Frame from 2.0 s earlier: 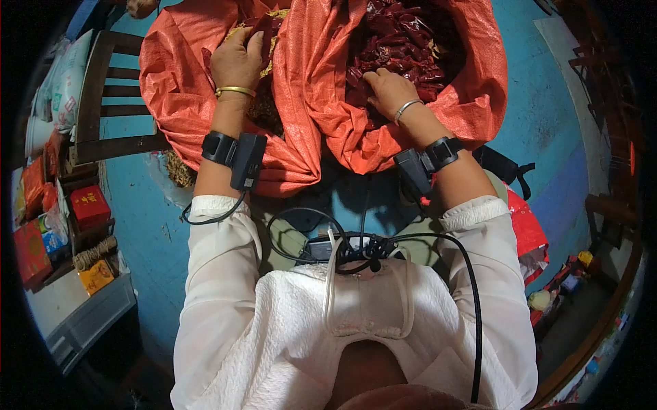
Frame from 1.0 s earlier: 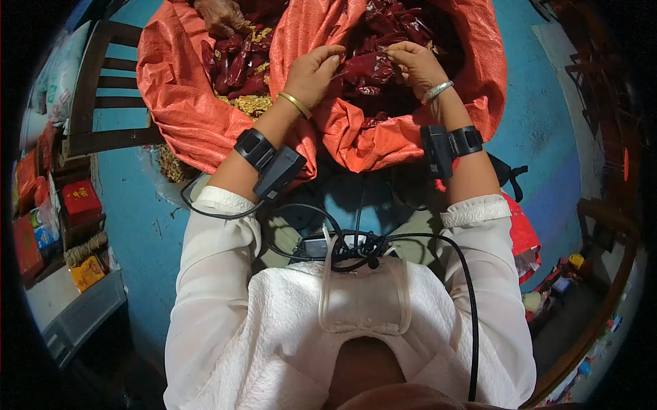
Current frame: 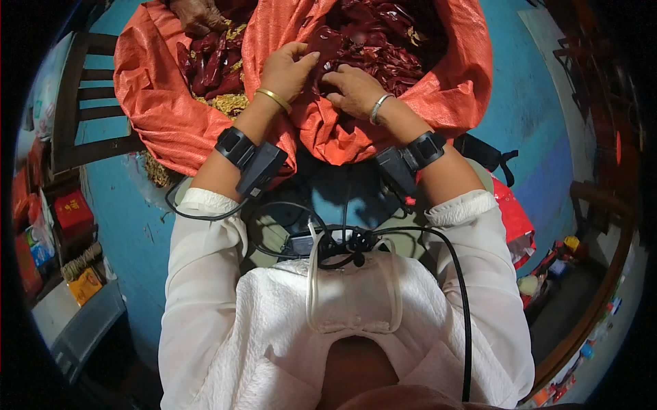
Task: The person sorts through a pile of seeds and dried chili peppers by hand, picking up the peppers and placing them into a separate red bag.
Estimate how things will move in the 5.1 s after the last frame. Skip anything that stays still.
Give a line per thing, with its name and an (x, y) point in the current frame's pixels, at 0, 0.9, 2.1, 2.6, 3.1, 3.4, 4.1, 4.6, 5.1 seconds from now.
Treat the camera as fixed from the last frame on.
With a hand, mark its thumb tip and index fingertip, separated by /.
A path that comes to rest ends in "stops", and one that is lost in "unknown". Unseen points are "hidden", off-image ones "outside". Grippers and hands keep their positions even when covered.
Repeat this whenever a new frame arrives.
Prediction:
bunch of dried red chili peppers: (324, 46) (330, 45) (330, 45) (325, 44) (323, 45) (323, 45) (318, 45) (311, 43) (248, 29)
left hand: (317, 55)/(311, 53) (318, 58)/(311, 52) (316, 60)/(312, 57) (315, 57)/(313, 56) (311, 53)/(312, 61) (314, 55)/(315, 61) (305, 54)/(308, 60) (304, 51)/(306, 53) (238, 27)/(245, 29)
right hand: (331, 96)/(327, 81) (408, 64)/(410, 58) (371, 40)/(370, 51) (374, 20)/(372, 35) (358, 34)/(360, 45) (364, 33)/(362, 42) (359, 4)/(350, 13) (362, 19)/(359, 34) (360, 24)/(359, 38)

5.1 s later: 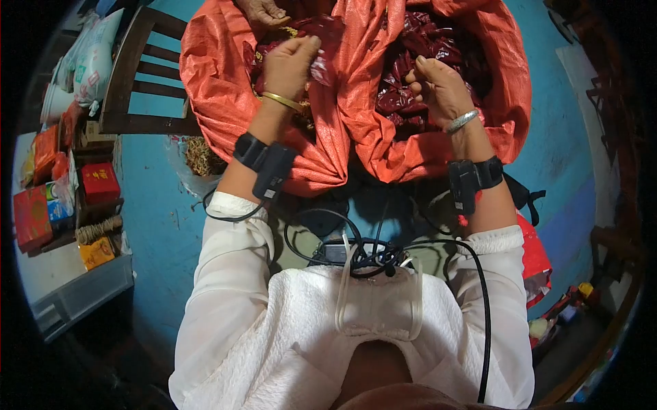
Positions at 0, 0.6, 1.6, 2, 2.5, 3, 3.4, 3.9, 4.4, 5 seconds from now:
left hand: (315, 39)/(320, 43) (375, 81)/(375, 74) (381, 93)/(377, 86) (264, 29)/(274, 35) (259, 30)/(268, 33) (305, 33)/(314, 39) (314, 39)/(322, 42) (298, 37)/(306, 41) (308, 30)/(316, 36) (386, 82)/(392, 92)
right hand: (422, 56)/(420, 70) (405, 72)/(405, 78) (425, 89)/(423, 85) (415, 86)/(418, 82) (397, 97)/(394, 92) (390, 58)/(390, 61) (377, 48)/(371, 53) (390, 43)/(381, 55) (426, 30)/(417, 46) (398, 69)/(398, 73)

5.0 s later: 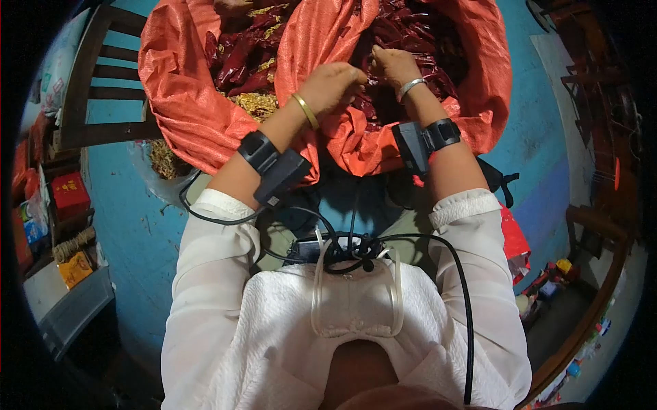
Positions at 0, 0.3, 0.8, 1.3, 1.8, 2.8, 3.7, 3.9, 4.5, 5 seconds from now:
dried red chili pepper: hidden hidden (362, 72) (351, 58) (352, 60) (358, 64) (335, 38) (259, 22) hidden hidden
left hand: (358, 71)/(364, 82) (350, 78)/(350, 73) (355, 85)/(352, 63) (347, 69)/(346, 71) (351, 68)/(350, 70) (351, 65)/(350, 67) (333, 38)/(333, 34) (256, 23)/(254, 17) (353, 97)/(355, 85) (358, 82)/(359, 77)
right hand: (370, 57)/(369, 60) (352, 70)/(354, 64) (381, 67)/(375, 69) (441, 38)/(433, 38) (374, 87)/(383, 66) (402, 105)/(403, 103) (402, 78)/(401, 73) (390, 77)/(392, 75) (369, 75)/(378, 71) (378, 80)/(379, 90)

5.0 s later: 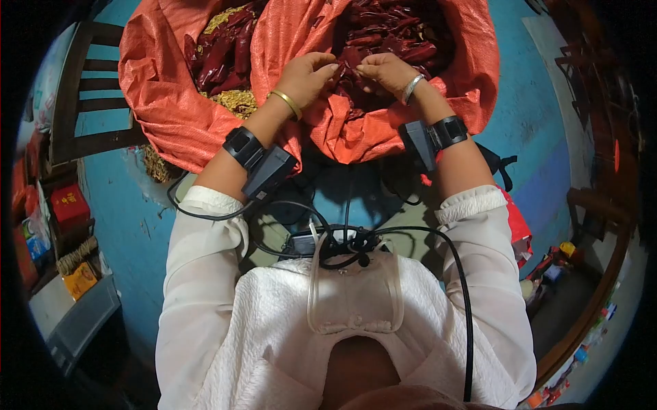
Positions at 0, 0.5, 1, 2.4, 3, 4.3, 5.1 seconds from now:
dried red chili pepper: (347, 67) (340, 65) (215, 34) hidden hidden hidden hidden
left hand: (336, 69)/(338, 65) (327, 53)/(328, 51) (209, 23)/(195, 14) (340, 96)/(333, 85) (340, 94)/(332, 86) (334, 69)/(332, 65) (332, 72)/(331, 68)
right hand: (357, 67)/(359, 76) (365, 66)/(370, 66) (343, 69)/(350, 60) (382, 43)/(379, 39) (368, 68)/(369, 54) (406, 52)/(403, 48) (368, 53)/(364, 49)

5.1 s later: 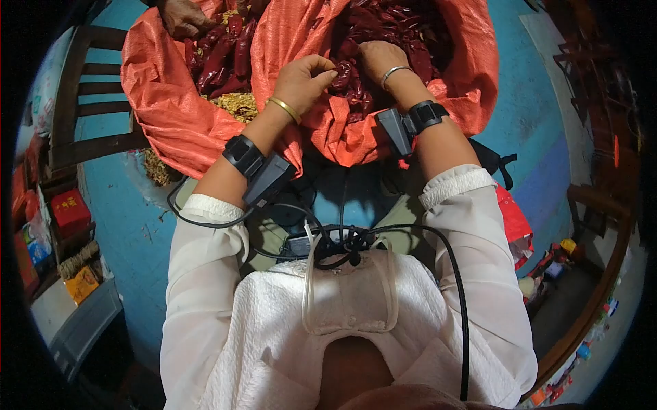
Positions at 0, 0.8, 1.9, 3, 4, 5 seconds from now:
dried red chili pepper: hidden hidden (357, 42) (312, 58) (344, 46) (328, 48)
left hand: (333, 74)/(332, 70) (331, 72)/(329, 68) (320, 65)/(321, 55) (318, 66)/(319, 68) (345, 53)/(343, 52) (328, 57)/(329, 55)
right hand: (368, 55)/(364, 51) (402, 48)/(406, 39) (364, 36)/(364, 34) (406, 70)/(405, 56) (409, 72)/(420, 62) (416, 35)/(419, 36)

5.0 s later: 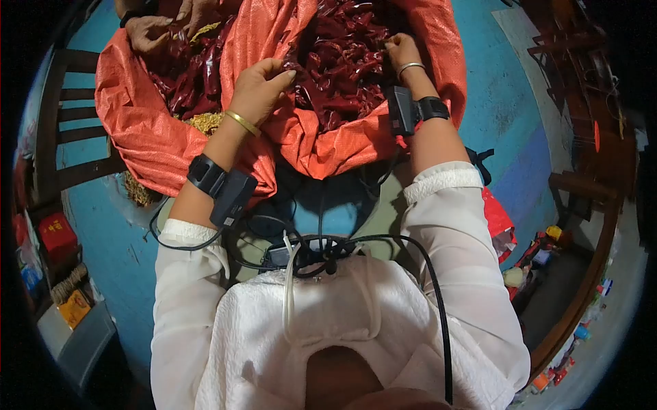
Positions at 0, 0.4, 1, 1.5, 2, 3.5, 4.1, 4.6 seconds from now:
red woven bag of seeds and peppers: (180, 97) (180, 97) (180, 97) (180, 97) (187, 112) (189, 107) (181, 105) (181, 105)
red woven bag of chili peppers: (354, 77) (354, 77) (354, 77) (354, 77) (366, 73) (373, 83) (364, 79) (364, 79)
dried red chili pepper: (293, 64) (304, 65) (216, 55) hidden hidden hidden hidden hidden
pale dried chili pepper: (388, 43) (374, 58) hidden hidden hidden hidden hidden hidden
left hand: (292, 73)/(294, 70) (303, 74)/(304, 70) (215, 59)/(212, 50) (219, 60)/(206, 51) (277, 85)/(269, 74) (270, 80)/(271, 68) (313, 116)/(303, 110) (308, 114)/(304, 112)
right hand: (384, 41)/(387, 42) (379, 51)/(378, 49) (345, 54)/(352, 45) (310, 82)/(314, 73) (306, 70)/(310, 63) (334, 55)/(336, 48) (365, 76)/(371, 71) (336, 60)/(341, 46)

